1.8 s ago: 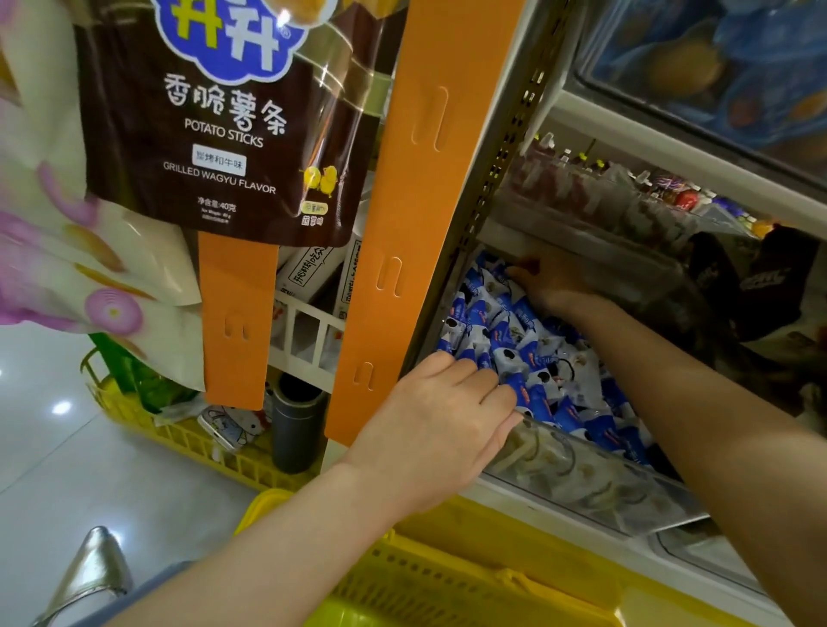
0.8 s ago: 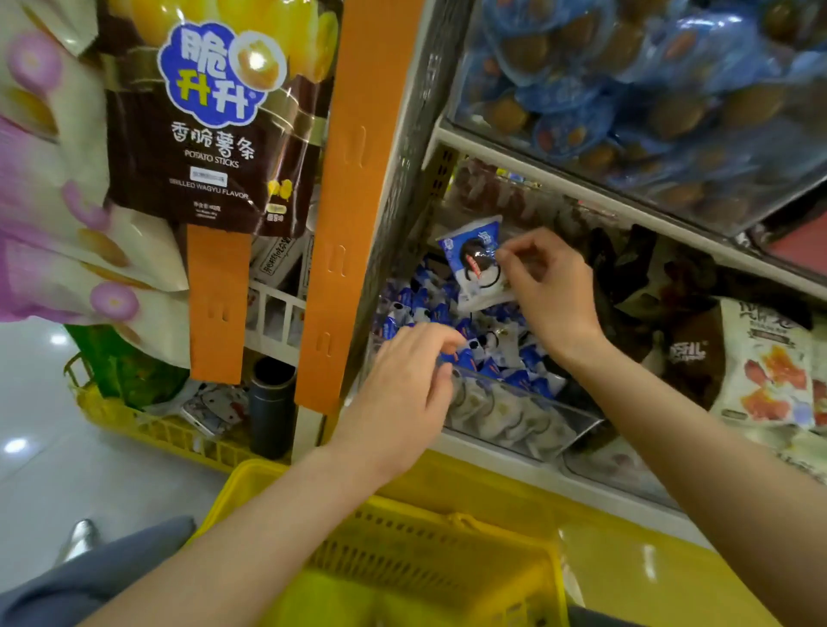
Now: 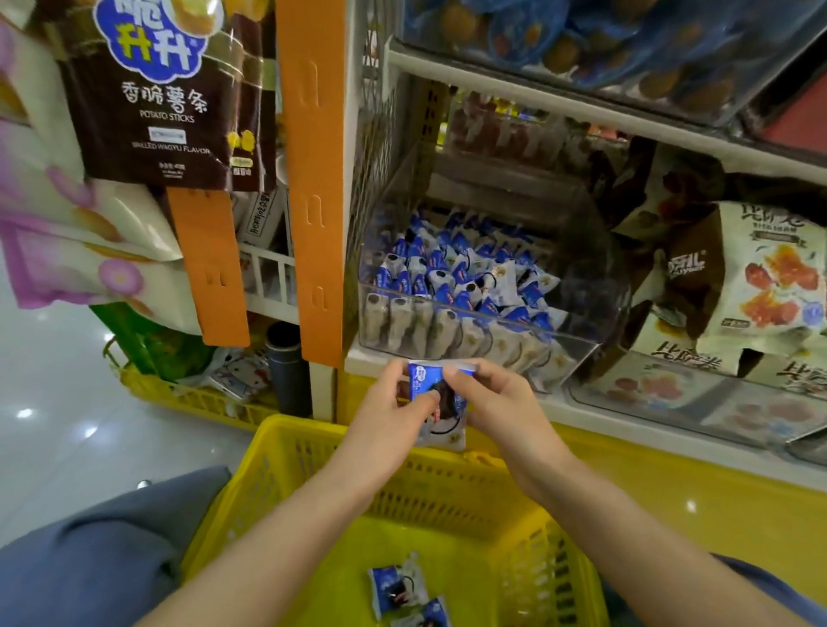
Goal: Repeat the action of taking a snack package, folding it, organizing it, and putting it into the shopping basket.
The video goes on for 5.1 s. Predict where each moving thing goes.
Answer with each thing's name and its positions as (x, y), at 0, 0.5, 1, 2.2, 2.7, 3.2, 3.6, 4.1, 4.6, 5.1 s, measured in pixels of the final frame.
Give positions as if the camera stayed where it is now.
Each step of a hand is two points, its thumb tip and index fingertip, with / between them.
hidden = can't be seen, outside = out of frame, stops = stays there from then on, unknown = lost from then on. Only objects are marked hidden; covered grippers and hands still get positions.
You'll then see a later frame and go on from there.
blue and white Oreo packet: (438, 402) (439, 424) (442, 361) (462, 399) (434, 384) (441, 388) (417, 370) (429, 367) (408, 293) (360, 235)
left hand: (435, 388)/(441, 373) (431, 365)/(426, 386) (424, 352)/(422, 352) (465, 395)/(462, 380) (435, 366)/(458, 356) (436, 371)/(449, 368) (425, 351)/(435, 367) (419, 345)/(426, 331) (414, 291)/(410, 273) (369, 237)/(358, 215)
right hand: (443, 367)/(429, 370) (436, 387)/(438, 389) (472, 368)/(463, 376) (467, 361)/(462, 364) (436, 386)/(437, 362) (459, 373)/(440, 372) (418, 399)/(412, 366) (449, 367)/(441, 358) (460, 288)/(449, 281) (460, 213)/(466, 223)

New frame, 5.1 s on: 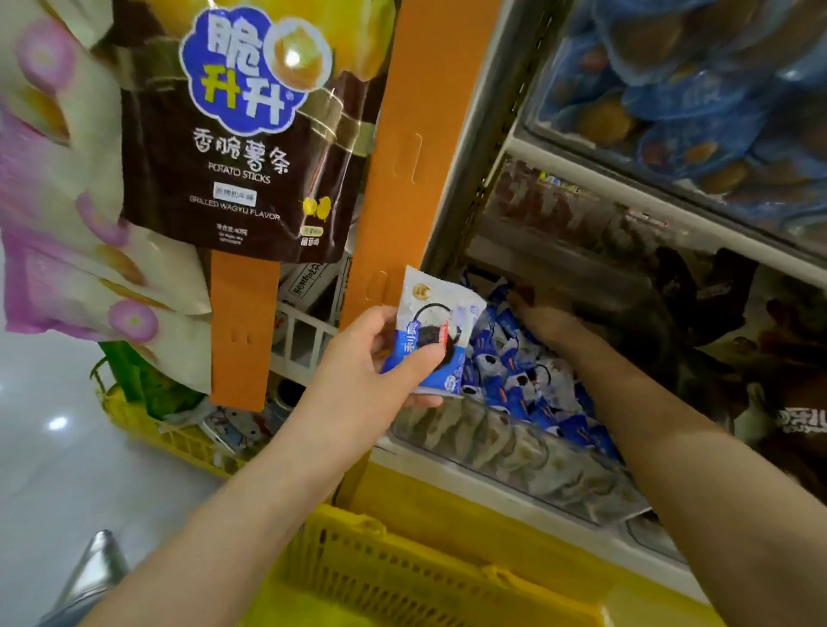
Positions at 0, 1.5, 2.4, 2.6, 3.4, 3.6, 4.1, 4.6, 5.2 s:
blue and white Oreo packet: (434, 332) (506, 426) (527, 414) (523, 442) (497, 271) (495, 255) (481, 286) hidden hidden
blue and white Oreo packet: hidden (525, 501) (494, 495) (455, 453) (436, 369) (437, 366) (457, 380) (475, 435) (501, 547)
left hand: (442, 336)/(436, 310) (521, 435)/(531, 435) (512, 457)/(503, 428) (491, 415)/(459, 377) (440, 338)/(436, 319) (437, 336)/(434, 313) (460, 351)/(453, 329) (478, 408)/(481, 379) (502, 466)/(497, 496)
right hand: (512, 289)/(514, 299) (558, 398)/(538, 372) (547, 427)/(547, 380) (530, 451)/(514, 407) (505, 267)/(508, 268) (502, 260)/(503, 265) (494, 269)/(493, 287) (501, 382)/(488, 361) (520, 480)/(522, 513)

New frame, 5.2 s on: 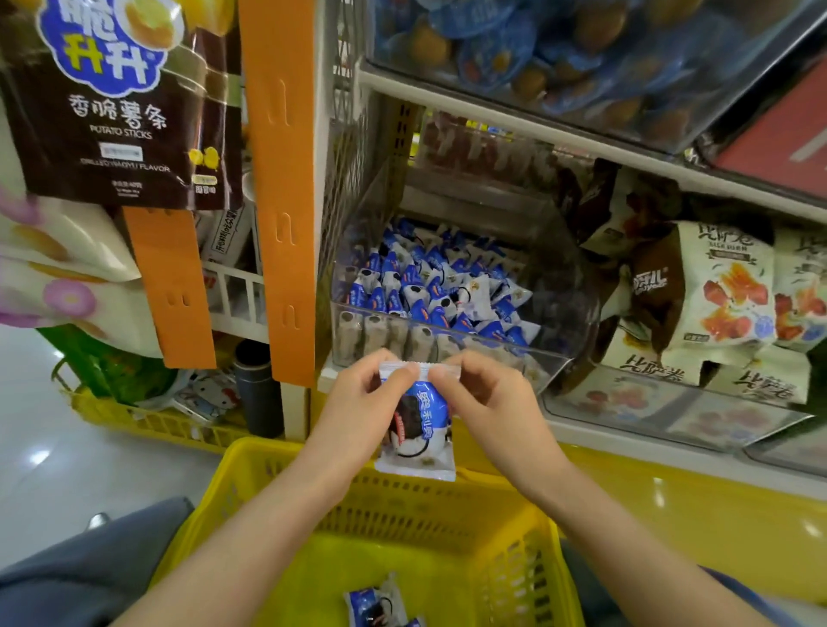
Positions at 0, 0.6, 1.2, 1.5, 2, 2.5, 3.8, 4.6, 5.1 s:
blue and white Oreo packet: (419, 420) (425, 358) (427, 416) (433, 424) (415, 376) (428, 379) (420, 354) (443, 213) (428, 225)
left hand: (415, 360)/(414, 385) (397, 348)/(404, 341) (427, 363)/(433, 380) (428, 371)/(436, 394) (404, 351)/(433, 363) (418, 379)/(413, 338) (413, 336)/(429, 338) (407, 310)/(403, 331) (410, 308)/(407, 331)
right hand: (429, 367)/(430, 390) (453, 374)/(462, 354) (438, 376)/(431, 380) (436, 388)/(437, 393) (429, 411)/(417, 400) (436, 374)/(423, 356) (419, 378)/(449, 324) (446, 218)/(452, 209) (433, 234)/(438, 227)

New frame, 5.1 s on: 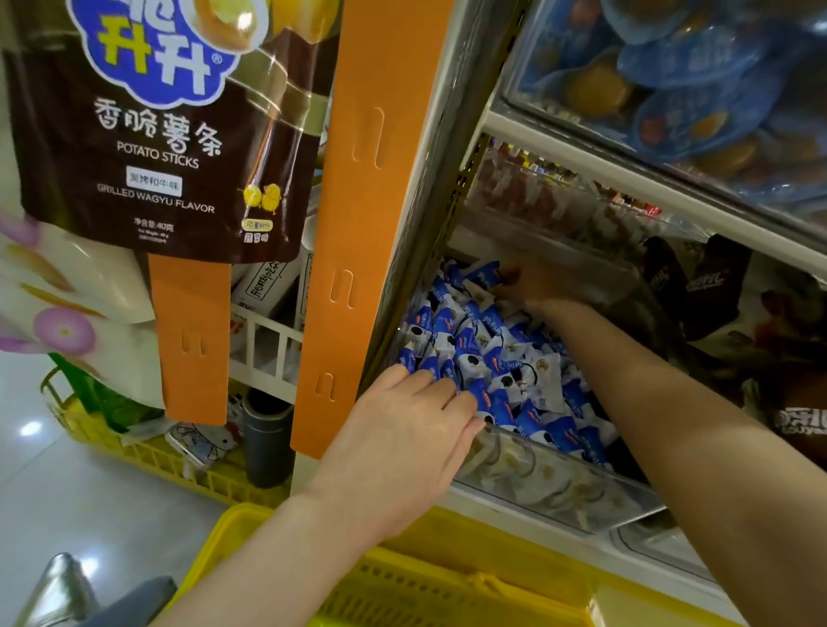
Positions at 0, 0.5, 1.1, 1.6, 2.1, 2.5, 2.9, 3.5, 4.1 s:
blue and white Oreo packet: hidden hidden (526, 277) (516, 396) (479, 415) (500, 421) (467, 426) (435, 376) (459, 334)
left hand: (488, 412)/(471, 429) (487, 411)/(472, 425) (487, 412)/(474, 421) (509, 398)/(516, 364) (471, 401)/(512, 368) (473, 401)/(495, 388) (530, 457)/(465, 376) (495, 403)/(477, 373) (480, 354)/(477, 318)
right hand: (490, 288)/(495, 279) (510, 280)/(510, 289) (540, 259)/(534, 280) (530, 368)/(531, 376) (482, 431)/(506, 371) (499, 441)/(531, 395) (481, 497)/(475, 435) (513, 344)/(517, 333) (511, 292)/(518, 305)

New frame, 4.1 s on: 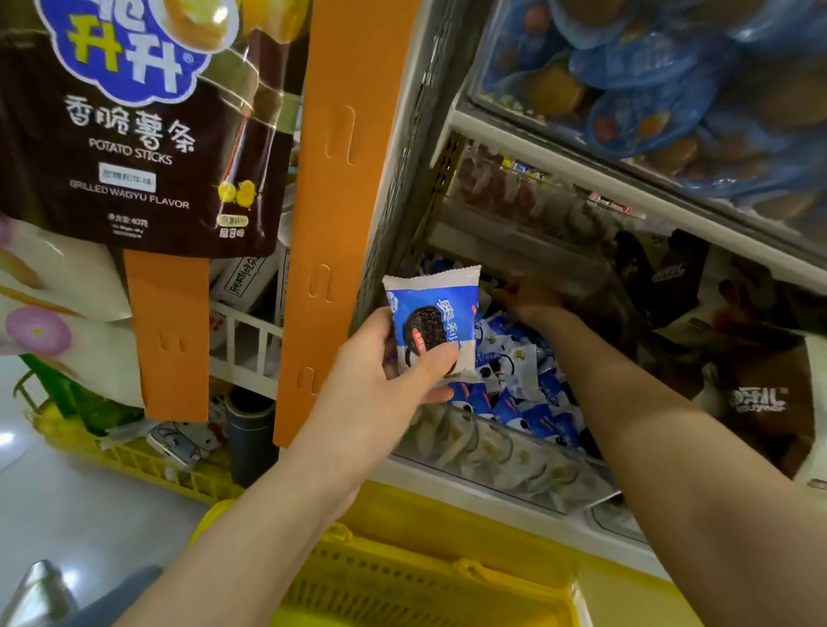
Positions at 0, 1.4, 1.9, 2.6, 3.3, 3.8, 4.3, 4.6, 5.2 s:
blue and white Oreo packet: (434, 324) (463, 365) (512, 306) (499, 283) hidden hidden hidden hidden hidden
blue and white Oreo packet: hidden (433, 437) (429, 350) (437, 333) (460, 383) (496, 419) (498, 447) (487, 436) (484, 382)
left hand: (454, 343)/(450, 309) (468, 374)/(484, 360) (469, 371)/(443, 337) (458, 344)/(447, 316) (459, 367)/(476, 355) (482, 402)/(513, 384) (488, 445)/(503, 375) (463, 417)/(479, 397) (486, 376)/(492, 356)
right hand: (490, 286)/(498, 299) (477, 340)/(465, 308) (517, 321)/(508, 311) (493, 284)/(496, 283) (485, 329)/(474, 345) (531, 371)/(504, 367) (502, 409)/(461, 407) (502, 418)/(459, 378) (488, 407)/(491, 374)

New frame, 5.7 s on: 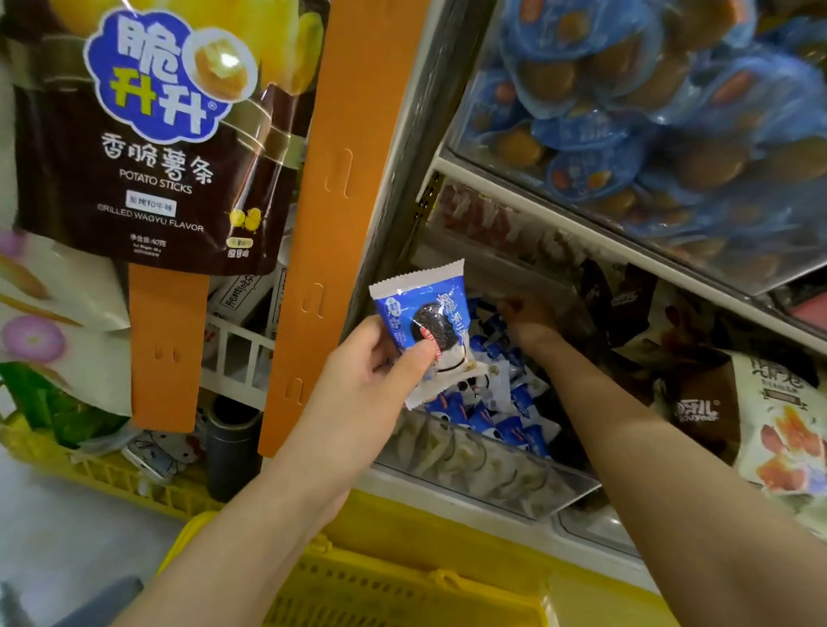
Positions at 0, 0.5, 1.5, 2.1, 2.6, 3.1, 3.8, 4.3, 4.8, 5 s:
blue and white Oreo packet: (428, 332) (428, 324) (465, 401) (528, 313) (500, 318) hidden hidden hidden hidden hidden
blue and white Oreo packet: hidden hidden (469, 478) (426, 397) (433, 375) (428, 368) (428, 390) (439, 455) (484, 419) (488, 450)
left hand: (435, 338)/(440, 316) (434, 333)/(438, 308) (470, 422)/(467, 385) (427, 377)/(413, 346) (438, 363)/(424, 328) (430, 353)/(415, 318) (427, 375)/(411, 341) (441, 405)/(453, 407) (472, 426)/(476, 412) (496, 454)/(491, 431)
right hand: (501, 300)/(495, 307) (497, 311)/(498, 321) (478, 371)/(447, 384) (519, 303)/(520, 312) (495, 326)/(506, 315) (480, 294)/(476, 294) (485, 296)/(450, 316) (449, 439)/(450, 416) (507, 424)/(496, 400) (476, 446)/(488, 391)

